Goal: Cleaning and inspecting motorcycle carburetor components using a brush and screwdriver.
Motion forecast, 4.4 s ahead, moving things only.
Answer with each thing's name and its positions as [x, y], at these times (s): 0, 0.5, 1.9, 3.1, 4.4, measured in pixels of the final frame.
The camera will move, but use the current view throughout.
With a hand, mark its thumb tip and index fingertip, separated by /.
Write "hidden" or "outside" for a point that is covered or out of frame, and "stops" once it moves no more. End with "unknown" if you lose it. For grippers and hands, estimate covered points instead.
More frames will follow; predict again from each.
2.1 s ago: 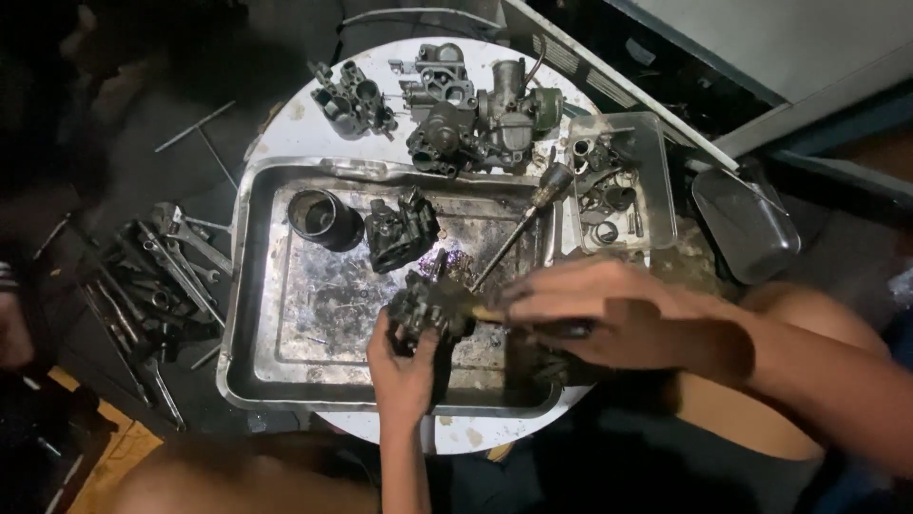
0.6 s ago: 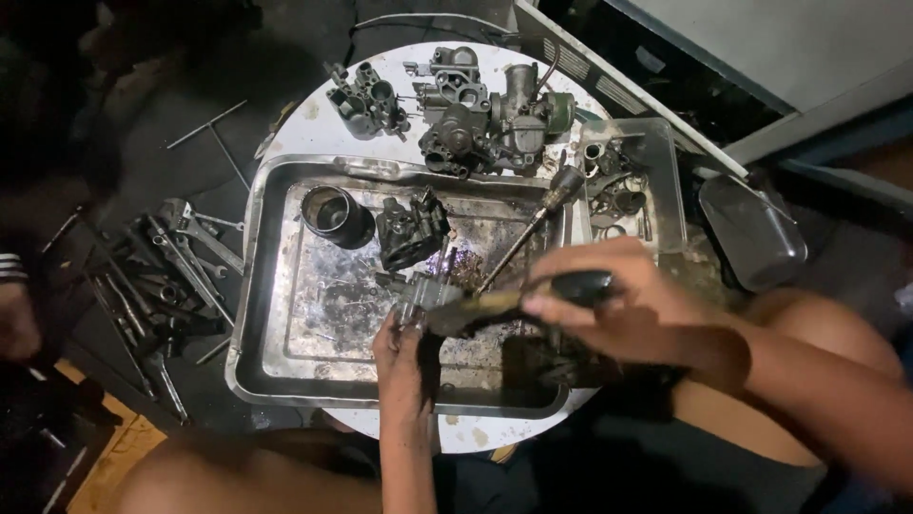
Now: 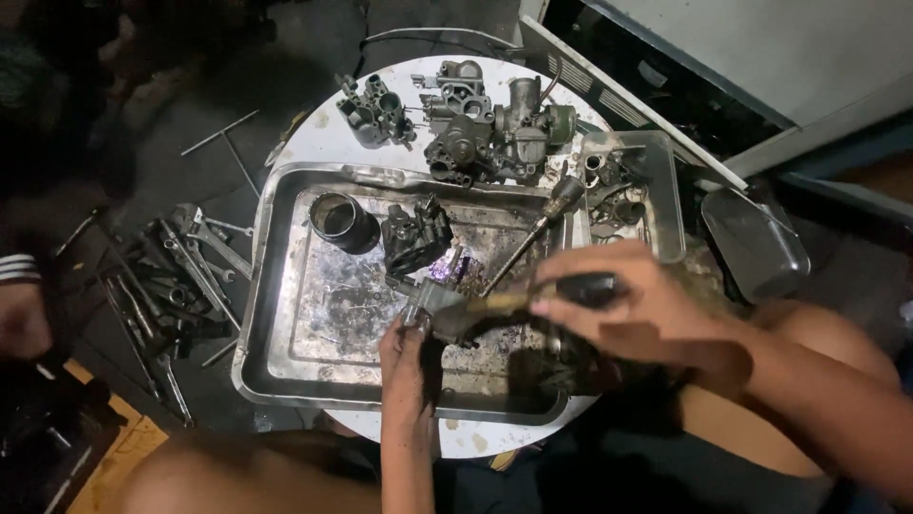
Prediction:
grey metal carburetor body: [432, 308] [438, 307] [440, 327] [448, 321] [458, 322]
left hand: [425, 319]/[438, 313] [429, 323]/[436, 328] [467, 343]/[440, 312] [434, 333]/[437, 310] [436, 329]/[445, 313]
right hand: [546, 316]/[533, 302] [544, 320]/[544, 320] [561, 316]/[534, 310] [552, 304]/[528, 288] [547, 340]/[534, 331]

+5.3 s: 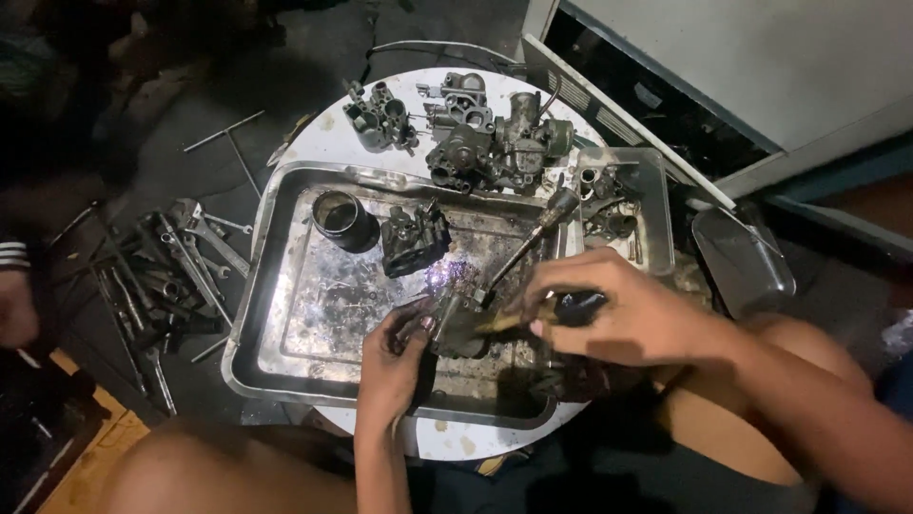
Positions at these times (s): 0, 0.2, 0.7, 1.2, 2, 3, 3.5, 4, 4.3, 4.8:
yellow paintbrush with black-tipped handle: [536, 313] [527, 297] [537, 267] [542, 263] [535, 254] [530, 285] [526, 283] [525, 270] [502, 309] [437, 196]
grey metal carburetor body: [455, 321] [456, 323] [454, 316] [458, 315] [449, 315] [446, 304] [442, 303] [444, 305] stops
left hand: [423, 329]/[432, 308] [426, 327]/[436, 310] [445, 324]/[437, 303] [435, 328]/[443, 311] [416, 320]/[426, 302] [414, 306]/[435, 293] [407, 311]/[435, 300] [407, 306]/[440, 296] [410, 308]/[433, 299] [399, 313]/[426, 305]
right hand: [536, 341]/[526, 327] [541, 315]/[526, 298] [546, 291]/[535, 280] [544, 274]/[537, 266] [542, 269]/[539, 261] [535, 308]/[530, 297] [545, 302]/[529, 294] [540, 295]/[526, 271] [523, 336]/[506, 314] [449, 208]/[433, 188]

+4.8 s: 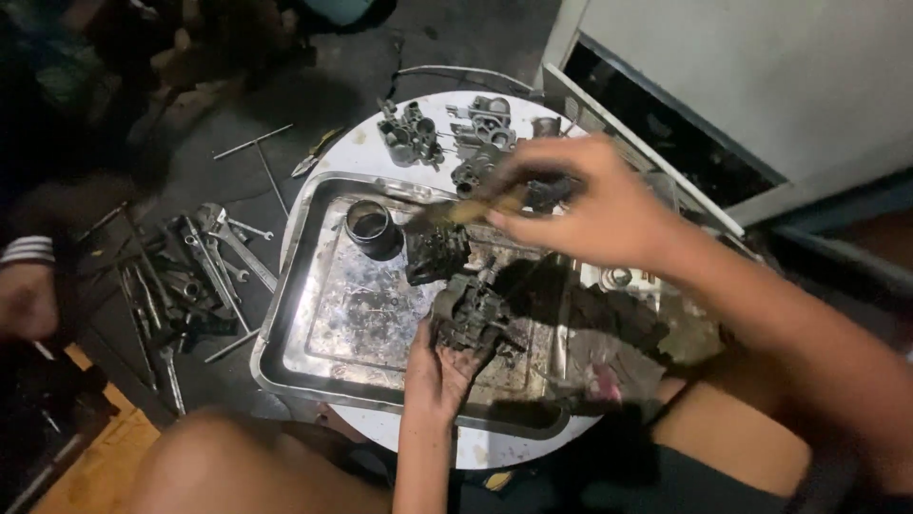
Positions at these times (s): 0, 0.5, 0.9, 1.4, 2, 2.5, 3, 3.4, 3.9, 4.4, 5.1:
yellow paintbrush with black-tipped handle: [485, 206] [354, 206] [515, 238] [508, 312] [500, 326] [508, 336] [524, 332] [527, 326] [512, 331] [510, 343] [508, 354]
left hand: [423, 321]/[448, 315] [427, 326]/[452, 323] [428, 307]/[457, 313] [434, 316]/[463, 312] [444, 321]/[470, 317] [447, 309]/[472, 306] [441, 319]/[468, 307] [438, 321]/[466, 312] [446, 323]/[477, 314] [433, 317]/[463, 302] [438, 324]/[461, 307]
right hand: [494, 217]/[482, 198] [353, 220]/[344, 202] [521, 249]/[510, 247] [525, 342]/[512, 330] [530, 361]/[503, 344] [537, 378]/[513, 356] [549, 386]/[534, 357] [551, 378]/[539, 354] [528, 372]/[518, 354] [560, 354]/[525, 374] [534, 396]/[514, 390]

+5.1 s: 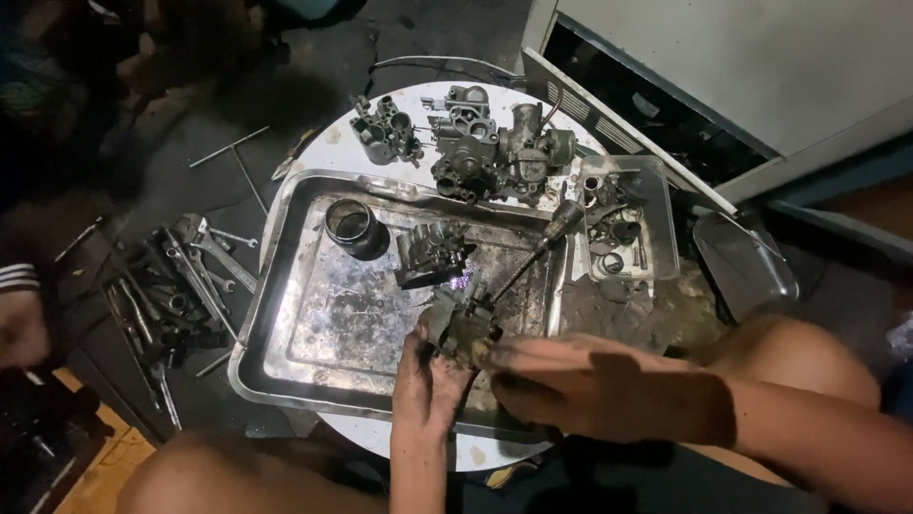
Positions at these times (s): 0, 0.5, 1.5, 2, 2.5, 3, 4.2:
yellow paintbrush with black-tipped handle: [492, 357] [496, 344] [510, 358] [499, 355] [496, 347] [515, 351] [592, 281]
left hand: [422, 327]/[447, 307] [424, 327]/[449, 300] [418, 331]/[447, 299] [417, 327]/[443, 301] [417, 326]/[448, 297] [431, 327]/[456, 301] [435, 336]/[430, 318]
right hand: [522, 399]/[500, 395] [515, 389]/[507, 391] [508, 393]/[506, 380] [514, 401]/[512, 388] [512, 377]/[512, 372] [521, 376]/[517, 376] [590, 306]/[600, 288]

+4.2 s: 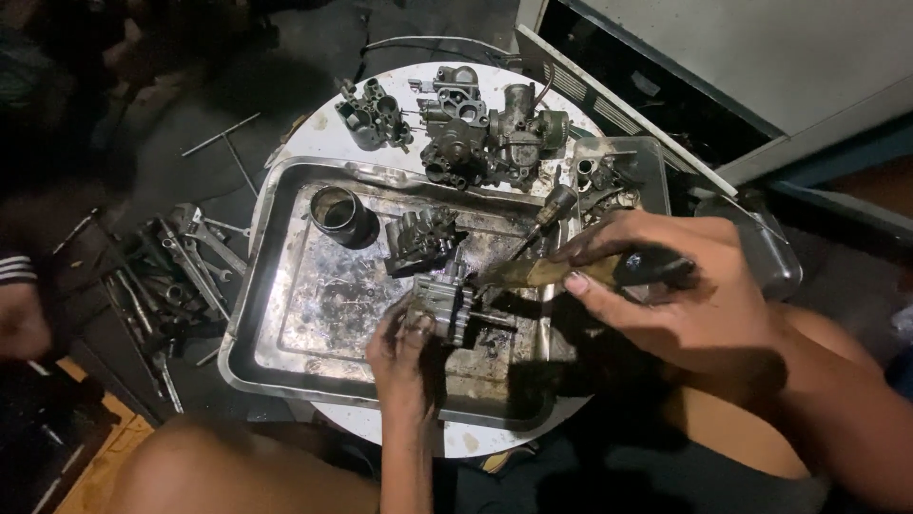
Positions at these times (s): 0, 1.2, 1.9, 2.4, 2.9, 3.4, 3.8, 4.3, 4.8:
yellow paintbrush with black-tipped handle: [573, 270] [561, 314] [520, 307] [528, 312] [536, 300] [533, 298] [544, 284] [526, 282] [539, 271]
grey metal carburetor body: [444, 308] [384, 308] [433, 306] [439, 308] [440, 317] [435, 320] [440, 319] [442, 310] [431, 311]
left hand: [423, 326]/[419, 307] [368, 323]/[369, 299] [391, 309]/[408, 300] [395, 303]/[421, 295] [388, 310]/[420, 297] [390, 313]/[425, 297] [387, 317]/[423, 298] [399, 310]/[423, 303] [443, 355]/[422, 285]
right hand: [571, 296]/[581, 277] [565, 336]/[568, 331] [527, 345]/[534, 343] [535, 329]/[545, 327] [544, 307]/[557, 306] [542, 314]/[548, 298] [542, 300]/[551, 292] [527, 302]/[531, 287] [546, 286]/[547, 265]

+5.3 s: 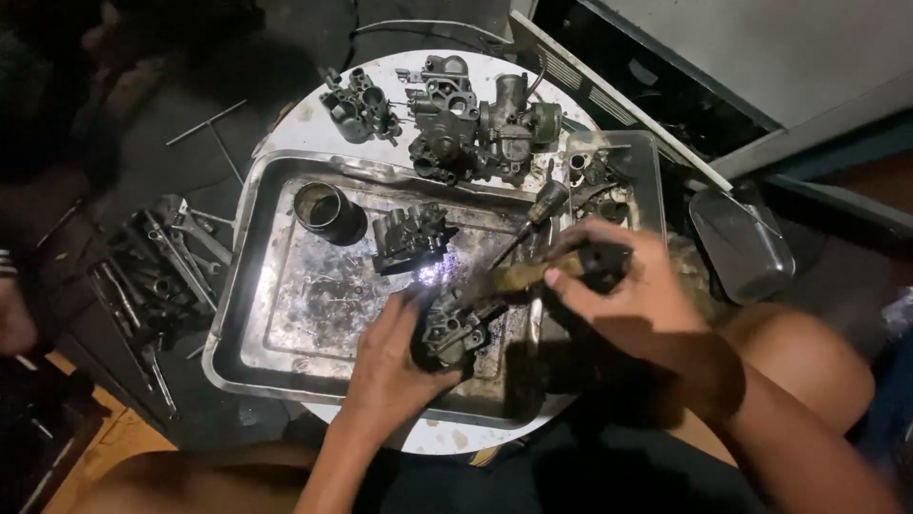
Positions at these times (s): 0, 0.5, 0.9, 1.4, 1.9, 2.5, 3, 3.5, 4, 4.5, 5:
yellow paintbrush with black-tipped handle: [542, 273] [506, 296] [533, 270] [523, 276] [523, 265] [532, 250] [506, 290] [503, 301] [529, 259] [523, 277] [498, 299]
grey metal carburetor body: [452, 330] [445, 331] [445, 320] [460, 328] [440, 324] [432, 317] [429, 318] [422, 318] [415, 317] [411, 317] [421, 312]
left hand: [461, 373]/[438, 287] [465, 374]/[428, 303] [472, 363]/[426, 297] [482, 363]/[454, 312] [461, 354]/[425, 305] [459, 352]/[417, 300] [459, 350]/[416, 292] [451, 357]/[414, 301] [447, 352]/[403, 300] [442, 356]/[398, 299] [443, 365]/[394, 292]
right hand: [548, 285]/[547, 274] [520, 309]/[527, 295] [538, 286]/[535, 277] [540, 277]/[542, 272] [541, 262]/[541, 252] [548, 253]/[545, 237] [536, 304]/[522, 298] [533, 316]/[519, 300] [542, 261]/[542, 258] [527, 285]/[526, 280] [511, 292]/[508, 284]

